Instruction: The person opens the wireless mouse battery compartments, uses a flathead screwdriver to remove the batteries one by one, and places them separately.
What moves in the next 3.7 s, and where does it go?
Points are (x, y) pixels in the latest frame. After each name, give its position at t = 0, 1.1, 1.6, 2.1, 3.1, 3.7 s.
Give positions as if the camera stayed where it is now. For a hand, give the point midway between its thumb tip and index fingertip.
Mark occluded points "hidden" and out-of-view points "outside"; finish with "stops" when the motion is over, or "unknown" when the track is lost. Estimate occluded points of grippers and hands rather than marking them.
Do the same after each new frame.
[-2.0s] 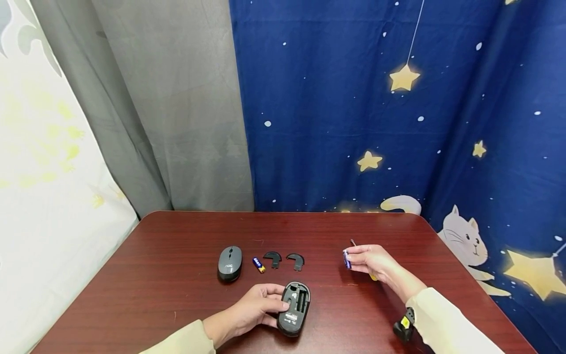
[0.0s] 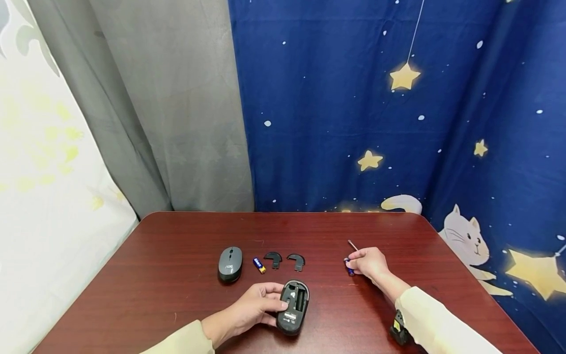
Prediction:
black wireless mouse: (293, 307) (310, 269) (318, 259) (324, 262) (327, 267) (325, 268)
left hand: (285, 303) (301, 270) (311, 259) (315, 258) (320, 263) (318, 264)

